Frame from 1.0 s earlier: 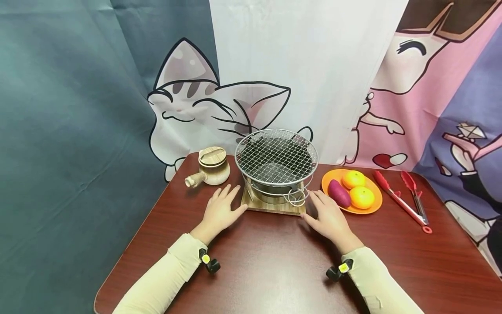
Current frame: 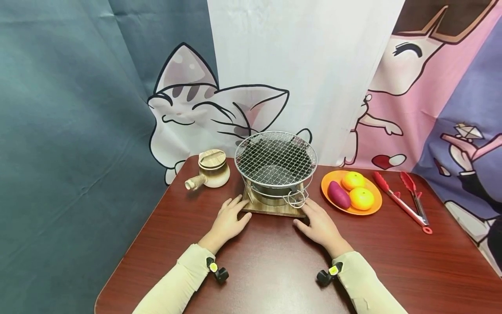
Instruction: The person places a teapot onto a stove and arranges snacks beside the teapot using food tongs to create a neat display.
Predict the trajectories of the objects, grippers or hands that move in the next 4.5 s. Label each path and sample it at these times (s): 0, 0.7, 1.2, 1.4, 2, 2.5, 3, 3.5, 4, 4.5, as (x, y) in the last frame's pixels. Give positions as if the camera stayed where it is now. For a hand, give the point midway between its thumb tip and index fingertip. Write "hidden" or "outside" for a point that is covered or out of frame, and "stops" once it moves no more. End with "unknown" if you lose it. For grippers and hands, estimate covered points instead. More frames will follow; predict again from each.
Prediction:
left hand: (249, 209) (251, 209) (249, 210) (248, 208) (226, 187) (209, 180) (200, 178) (198, 180) stops

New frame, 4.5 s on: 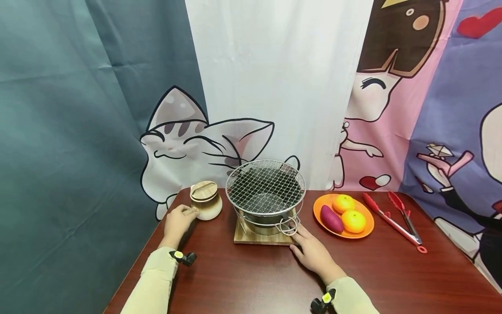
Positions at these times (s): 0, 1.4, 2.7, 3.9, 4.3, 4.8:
ceramic teapot with wooden lid: (206, 202) (206, 196) (202, 183) (203, 173) (204, 171) (207, 167)
left hand: (193, 213) (192, 204) (186, 192) (186, 183) (186, 180) (189, 176)

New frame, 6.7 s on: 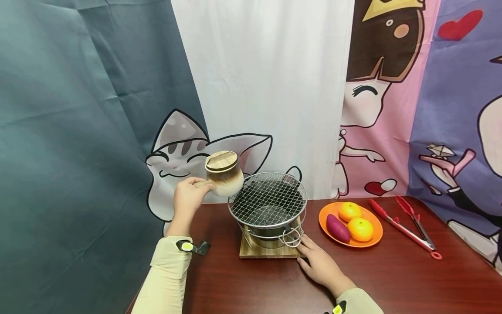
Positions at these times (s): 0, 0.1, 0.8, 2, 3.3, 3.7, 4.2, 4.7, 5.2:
ceramic teapot with wooden lid: (224, 175) (225, 175) (233, 173) (244, 175) stops
left hand: (209, 184) (209, 184) (219, 182) (231, 183) (230, 180) (223, 178) (225, 205) (240, 231) (247, 244)

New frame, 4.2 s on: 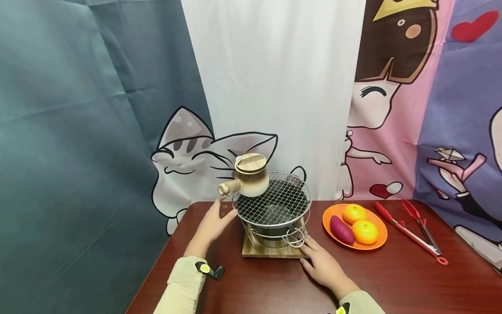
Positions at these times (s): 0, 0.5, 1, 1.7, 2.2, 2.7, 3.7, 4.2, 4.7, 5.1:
left hand: (229, 203) (243, 230) (250, 243) (253, 252) stops
right hand: (299, 253) (299, 252) (299, 252) (300, 251) (300, 250) (308, 252) (335, 260) (356, 259) (378, 250) (391, 239)

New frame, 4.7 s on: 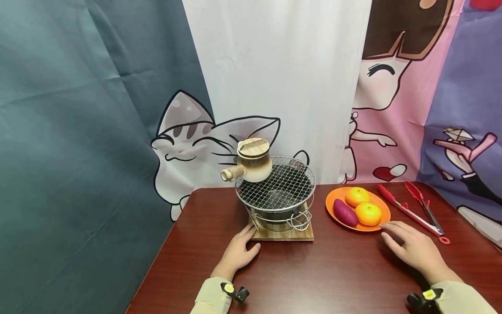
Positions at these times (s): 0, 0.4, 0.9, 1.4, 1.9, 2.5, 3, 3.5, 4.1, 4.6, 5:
red and steel food tongs: (417, 211) (417, 211) (417, 211) (417, 211) (412, 207) (412, 206) (413, 203) (411, 198) (408, 193) stops
right hand: (382, 234) (395, 223) (417, 213) (421, 215) (422, 213) (422, 215) (423, 212) (420, 210) (420, 203) stops

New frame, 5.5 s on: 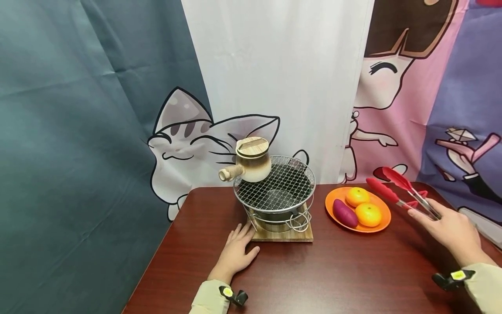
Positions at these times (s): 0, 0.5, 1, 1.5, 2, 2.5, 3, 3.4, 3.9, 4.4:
red and steel food tongs: (407, 199) (413, 204) (411, 217) (411, 226) (409, 229) (408, 229) (408, 226) (410, 221) (410, 211) (405, 202)
orange mandarin: (368, 215) (368, 215) (368, 215) (368, 215) (368, 215) (368, 214) (369, 211) (371, 207) (370, 197) (364, 190)
right hand: (423, 206) (430, 213) (432, 225) (433, 234) (430, 235) (427, 236) (430, 234) (434, 229) (436, 219) (427, 209)

